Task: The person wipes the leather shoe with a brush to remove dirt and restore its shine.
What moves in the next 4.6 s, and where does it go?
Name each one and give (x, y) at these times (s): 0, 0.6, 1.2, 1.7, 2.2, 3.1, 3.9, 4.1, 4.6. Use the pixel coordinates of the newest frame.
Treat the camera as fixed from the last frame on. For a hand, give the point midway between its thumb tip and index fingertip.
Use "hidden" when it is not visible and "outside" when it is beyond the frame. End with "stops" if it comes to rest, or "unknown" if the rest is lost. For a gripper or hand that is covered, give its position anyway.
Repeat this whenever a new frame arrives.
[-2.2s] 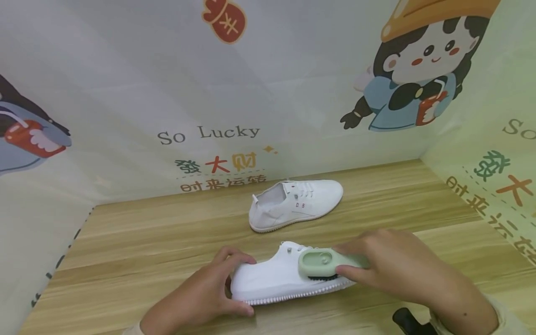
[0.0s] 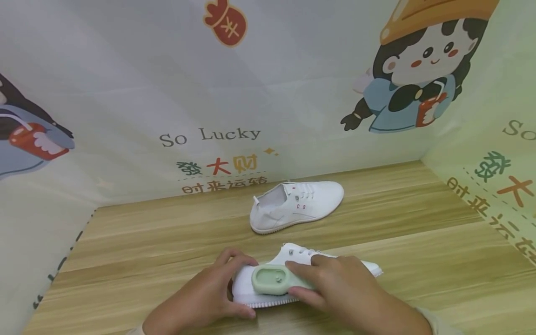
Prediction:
light green shoe brush: (284, 279) (304, 274) (324, 268) (343, 263) (332, 267) (292, 277) (312, 272) (314, 271) (334, 265)
right hand: (279, 269) (296, 263) (315, 260) (332, 256) (321, 258) (288, 266) (303, 261) (306, 260) (323, 256)

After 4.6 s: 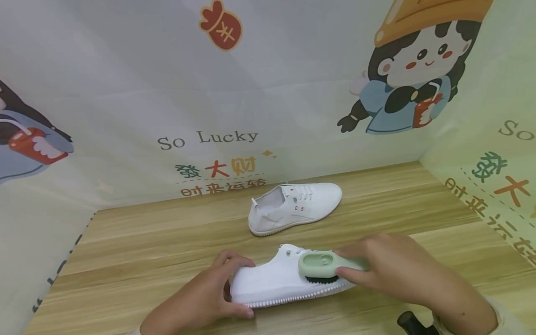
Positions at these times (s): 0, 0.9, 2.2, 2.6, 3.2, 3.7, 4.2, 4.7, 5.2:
white leather shoe: (291, 278) (292, 279) (290, 278) (287, 278) (280, 271) (281, 270) (283, 275) (281, 274) (280, 264)
light green shoe brush: (331, 266) (305, 274) (315, 272) (319, 269) (321, 260) (336, 251) (343, 254) (337, 252) (339, 247)
left hand: (250, 280) (251, 281) (248, 281) (244, 282) (236, 276) (235, 275) (238, 281) (235, 285) (229, 274)
right hand: (321, 257) (297, 264) (306, 261) (309, 259) (313, 252) (325, 242) (334, 247) (327, 246) (330, 239)

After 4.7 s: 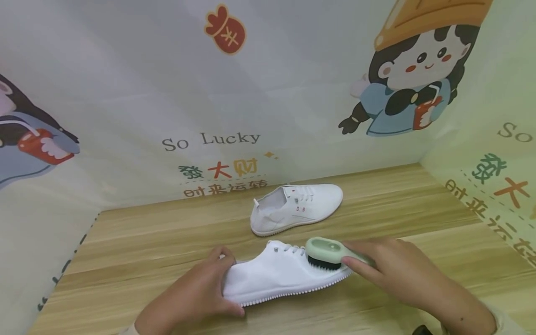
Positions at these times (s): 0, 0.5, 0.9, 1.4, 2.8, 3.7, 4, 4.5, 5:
light green shoe brush: (338, 252) (340, 246) (345, 249) (342, 254) (347, 260) (356, 268) (347, 269) (348, 262) (340, 265)
left hand: (237, 284) (231, 274) (228, 273) (230, 277) (232, 278) (232, 278) (232, 278) (233, 269) (228, 269)
right hand: (328, 246) (331, 239) (335, 243) (333, 248) (340, 265) (350, 274) (341, 275) (341, 269) (333, 271)

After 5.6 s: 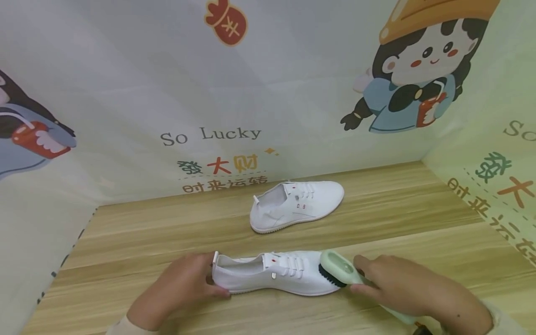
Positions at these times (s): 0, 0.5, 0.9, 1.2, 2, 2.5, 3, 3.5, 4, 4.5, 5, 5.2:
light green shoe brush: (346, 271) (339, 264) (346, 261) (346, 261) (341, 263) (340, 269) (337, 264) (345, 263) (346, 262) (346, 262) (346, 258) (346, 254)
left hand: (225, 274) (225, 273) (224, 272) (225, 272) (226, 272) (226, 272) (229, 268) (230, 268) (230, 270) (231, 266) (233, 261) (233, 257)
right hand: (341, 277) (332, 271) (337, 267) (338, 269) (335, 268) (336, 275) (332, 270) (339, 269) (340, 268) (339, 268) (339, 261) (339, 256)

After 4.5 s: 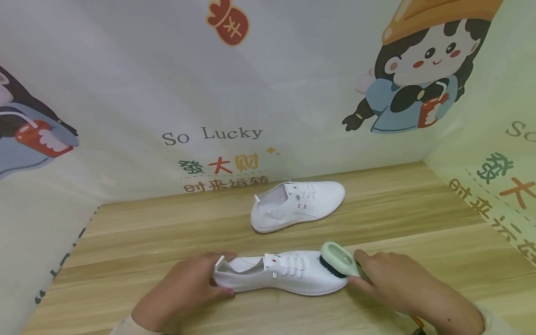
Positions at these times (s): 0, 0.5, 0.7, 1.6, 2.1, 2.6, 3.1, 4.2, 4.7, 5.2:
white leather shoe: (282, 273) (284, 272) (285, 269) (282, 268) (282, 268) (282, 264) (284, 266) (283, 273) (283, 278) (282, 284)
light green shoe brush: (347, 262) (347, 258) (347, 254) (344, 249) (344, 248) (343, 247) (344, 245) (338, 248) (331, 250) (324, 261)
left hand: (232, 265) (234, 261) (233, 257) (225, 257) (232, 258) (232, 257) (243, 265) (231, 245) (231, 253) (231, 258)
right hand: (340, 268) (340, 261) (340, 256) (335, 250) (336, 249) (337, 248) (336, 245) (331, 245) (324, 245) (318, 255)

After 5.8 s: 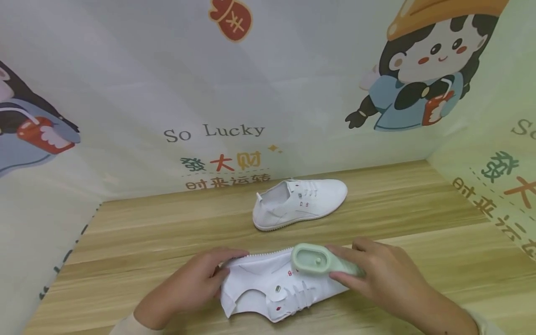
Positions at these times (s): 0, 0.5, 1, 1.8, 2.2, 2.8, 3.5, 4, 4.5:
light green shoe brush: (325, 261) (317, 267) (296, 277) (281, 282) (297, 277) (321, 272) (318, 269) (310, 272) (290, 280)
right hand: (317, 255) (307, 261) (290, 269) (278, 274) (296, 272) (320, 268) (315, 258) (314, 263) (294, 273)

